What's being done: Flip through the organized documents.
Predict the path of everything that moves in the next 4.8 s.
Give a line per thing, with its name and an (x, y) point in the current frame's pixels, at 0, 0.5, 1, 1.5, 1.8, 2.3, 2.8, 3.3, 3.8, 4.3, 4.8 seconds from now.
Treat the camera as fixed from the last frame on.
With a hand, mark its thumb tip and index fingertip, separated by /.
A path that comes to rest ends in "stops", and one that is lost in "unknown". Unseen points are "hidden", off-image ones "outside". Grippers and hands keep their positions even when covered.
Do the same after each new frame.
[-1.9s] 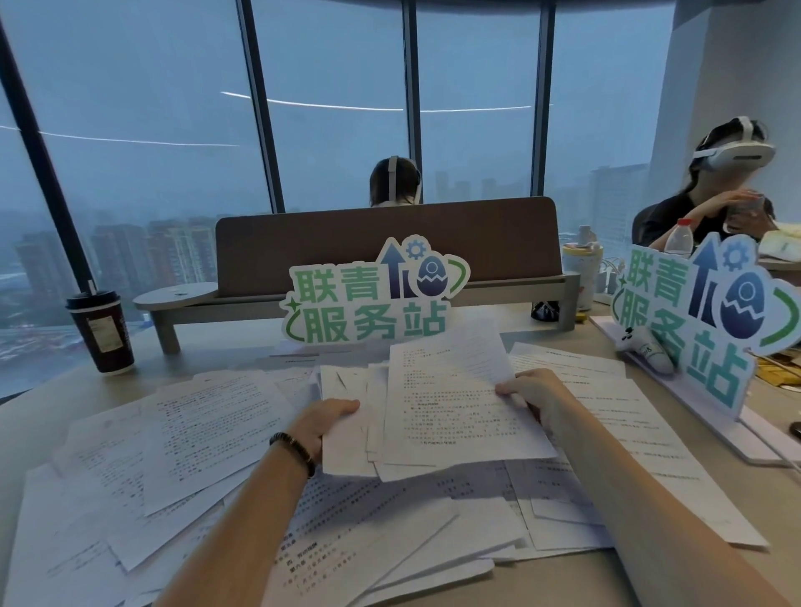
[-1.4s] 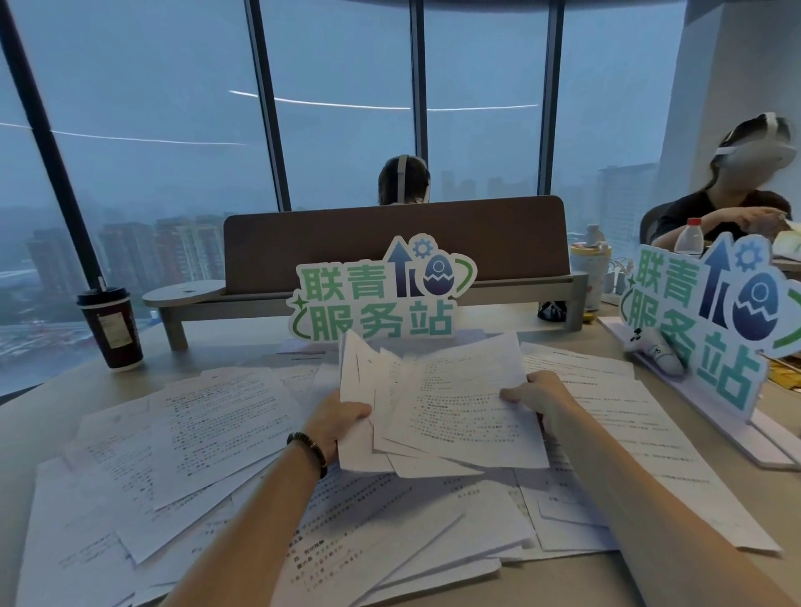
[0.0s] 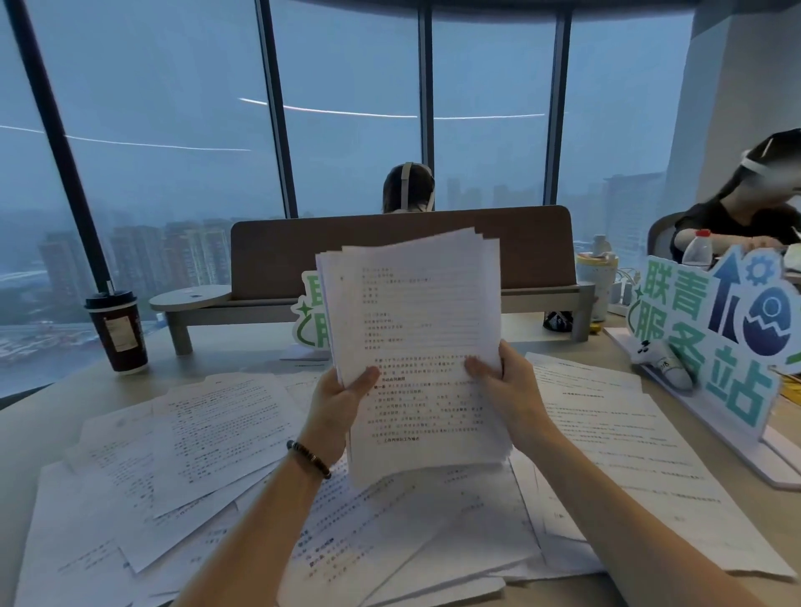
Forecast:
stack of printed documents: (417, 354) (406, 347) (401, 374) (402, 423) stops
bunch of printed sheets: (638, 466) (638, 466) (638, 466) (615, 447) (600, 445) (568, 443) (556, 443) (555, 418) (549, 409) (556, 398) (549, 378)
left hand: (376, 373)/(381, 360) (381, 381)/(383, 366) (369, 382)/(373, 385) (363, 423)/(365, 428) (364, 422)/(365, 425) (364, 422)/(366, 424) (366, 421)/(368, 426) (367, 422)/(369, 424) stops
right hand: (468, 358)/(470, 350) (449, 369)/(468, 338) (474, 370)/(472, 381) (486, 413)/(501, 409) (502, 419)/(525, 420) (558, 412)/(596, 413) (583, 417)/(598, 407) (596, 392)/(606, 395) (570, 397)/(590, 389) (561, 383)/(562, 376) (565, 376)/(566, 365)

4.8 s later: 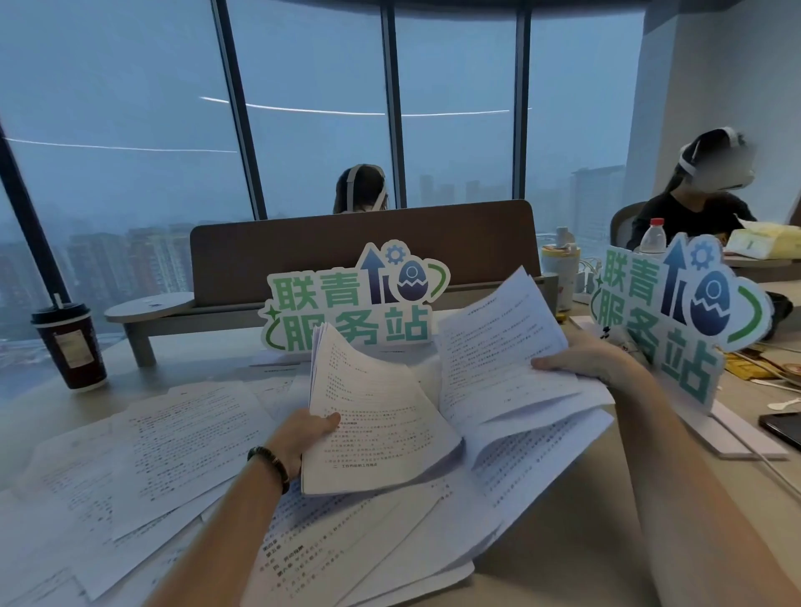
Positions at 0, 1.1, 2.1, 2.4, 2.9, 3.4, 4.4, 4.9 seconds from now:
stack of printed documents: (373, 419) (386, 391) (384, 411) (379, 383) (373, 328) (373, 354) (357, 432) (356, 431)
bunch of printed sheets: (511, 369) (431, 364) (383, 405) hidden hidden hidden hidden hidden
bunch of printed sheets: hidden hidden (519, 410) (519, 410) (519, 410) (519, 410) (488, 417) (484, 400)
left hand: (339, 421)/(344, 422) (320, 370)/(346, 374) (329, 369)/(347, 381) (338, 387)/(346, 366) (329, 336)/(336, 322) (340, 375)/(346, 366) (314, 418)/(320, 431) (316, 419)/(323, 429)
right hand: (529, 366)/(530, 355) (467, 353)/(478, 347) (424, 384)/(423, 383) (427, 358)/(425, 352) (422, 313)/(432, 298) (420, 352)/(428, 347) (483, 393)/(505, 392) (482, 387)/(494, 382)

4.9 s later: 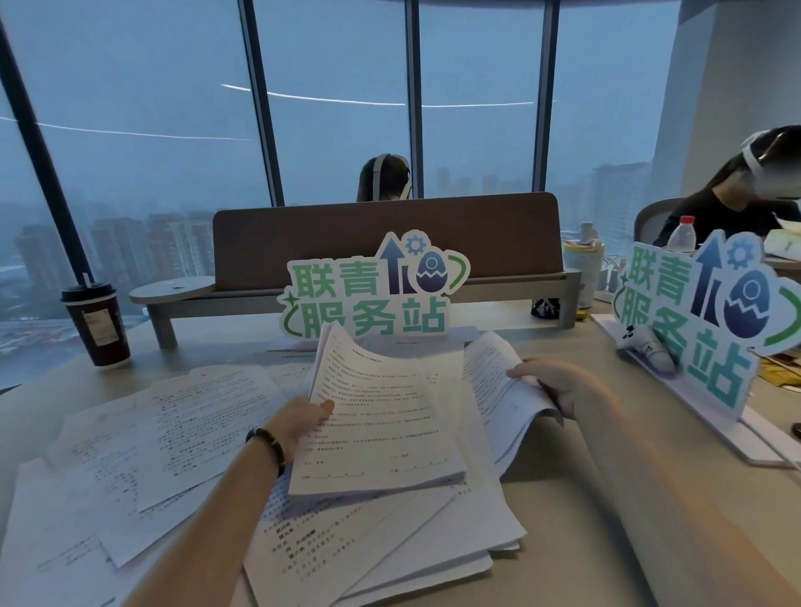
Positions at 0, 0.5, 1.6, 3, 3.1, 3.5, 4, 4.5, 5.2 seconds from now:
stack of printed documents: (373, 419) (373, 418) (365, 424) (382, 396) (388, 397) (401, 372) (398, 308) (398, 339) (400, 349)
bunch of printed sheets: (504, 394) (493, 299) (425, 390) (413, 382) (414, 382) (402, 363) hidden hidden hidden
left hand: (334, 405)/(340, 416) (334, 403)/(337, 414) (336, 407)/(342, 416) (341, 360)/(362, 375) (355, 372)/(369, 382) (359, 373)/(369, 364) (360, 315)/(366, 301) (363, 350)/(370, 340) (365, 354)/(374, 343)
right hand: (502, 381)/(513, 377) (531, 315)/(500, 312) (460, 395)/(468, 384) (466, 381)/(461, 374) (450, 376)/(452, 370) (444, 352)/(443, 333) (453, 298)/(456, 269) (449, 277)/(505, 223) (367, 259)/(368, 221)

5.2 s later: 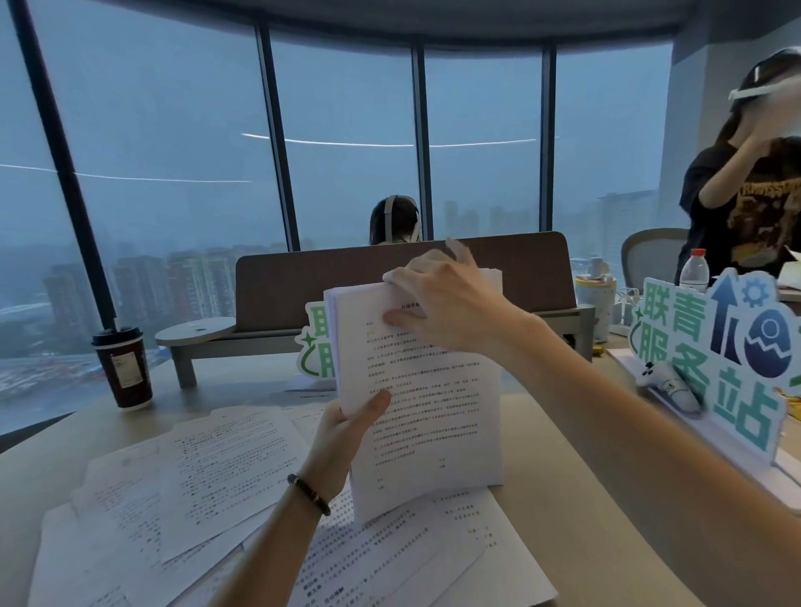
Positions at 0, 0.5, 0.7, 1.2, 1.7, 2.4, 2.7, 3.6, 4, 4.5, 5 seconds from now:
stack of printed documents: (419, 394) (420, 390) (415, 388) (388, 412) (359, 472) (395, 468) (393, 468) (385, 463) (377, 465) (379, 450) (382, 462)
bunch of printed sheets: hidden hidden hidden hidden (442, 430) (475, 423) (474, 413) (495, 408) (461, 361) (443, 421) (426, 416)
left hand: (385, 398)/(392, 387) (384, 400)/(388, 389) (382, 400)/(386, 387) (349, 402)/(351, 414) (320, 453)/(324, 468) (354, 449)/(355, 461) (352, 445)/(355, 457) (352, 444)/(358, 455) (351, 444)/(356, 456) (354, 415)/(366, 420) (332, 423)/(334, 424)
right hand: (387, 308)/(386, 271) (441, 335)/(506, 276) (456, 394)/(454, 385) (448, 387)/(445, 397) (464, 426)/(473, 412) (483, 435)/(492, 422) (498, 438)/(506, 432) (477, 361)/(488, 351) (463, 270)/(473, 263) (481, 377)/(480, 377) (483, 400)/(478, 411)

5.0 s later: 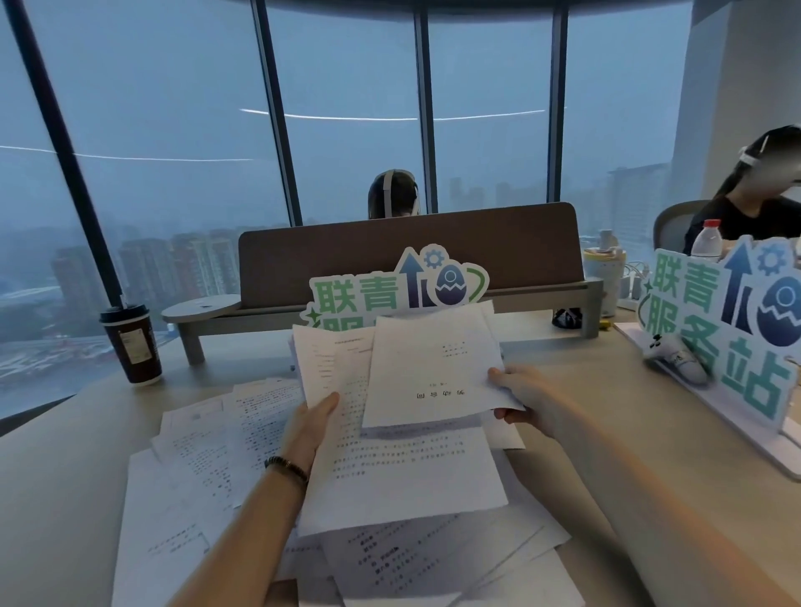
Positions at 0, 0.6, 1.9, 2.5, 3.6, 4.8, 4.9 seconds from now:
stack of printed documents: (388, 432) (394, 418) (388, 352) (386, 360) (354, 438) (389, 431) (387, 424)
bunch of printed sheets: (432, 388) (410, 418) hidden hidden hidden hidden hidden
bunch of printed sheets: hidden hidden hidden hidden (452, 409) (481, 384) (480, 385)
left hand: (339, 395)/(340, 396) (320, 373)/(342, 397) (357, 370)/(363, 362) (359, 379)/(364, 368) (314, 442)/(319, 446) (353, 430)/(355, 429) (351, 424)/(354, 423)
right hand: (488, 372)/(484, 383) (452, 396)/(455, 400) (440, 366)/(448, 343) (450, 384)/(451, 336) (469, 402)/(487, 388) (488, 392)/(508, 392) (489, 391)/(508, 394)

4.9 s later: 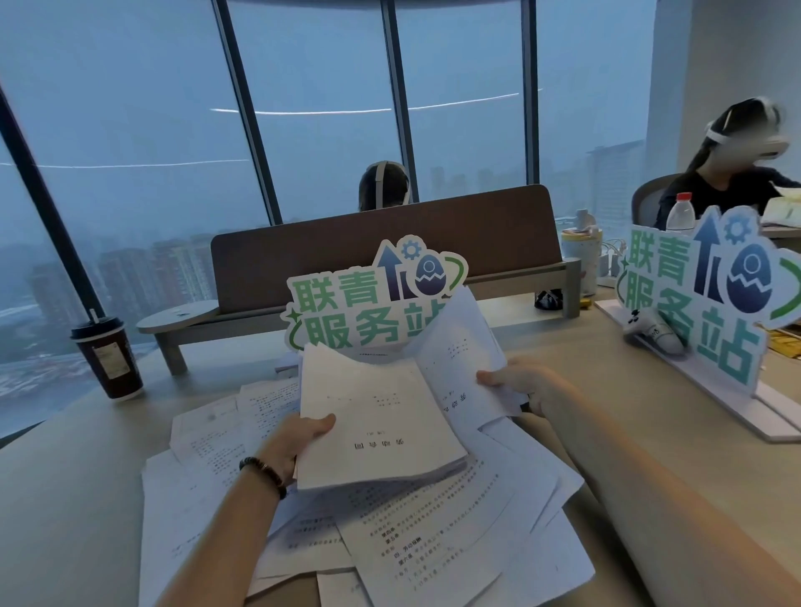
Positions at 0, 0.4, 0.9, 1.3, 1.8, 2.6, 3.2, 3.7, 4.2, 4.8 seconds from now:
stack of printed documents: (373, 419) (369, 415) (377, 424) (380, 421) (353, 413) (372, 419) (383, 418) (396, 415) (384, 412) (393, 397)
bunch of printed sheets: (463, 373) (472, 380) (482, 379) (484, 330) (445, 374) (423, 396) (425, 396) (430, 392) (400, 411) hidden
left hand: (335, 422)/(339, 421) (334, 419)/(340, 415) (341, 428)/(344, 428) (341, 423)/(344, 417) (337, 391)/(346, 398) (352, 411)/(355, 402) (355, 409)/(366, 409) (336, 400)/(347, 401) (314, 382)/(335, 397) (347, 391)/(351, 387)
right hand: (472, 379)/(491, 380) (471, 381)/(487, 378) (452, 320)/(467, 328) (406, 237)/(420, 246) (463, 305)/(464, 304) (480, 352)/(483, 372) (473, 366)/(475, 368) (478, 367)/(479, 367) (446, 401)/(454, 395) (443, 384)/(446, 382)

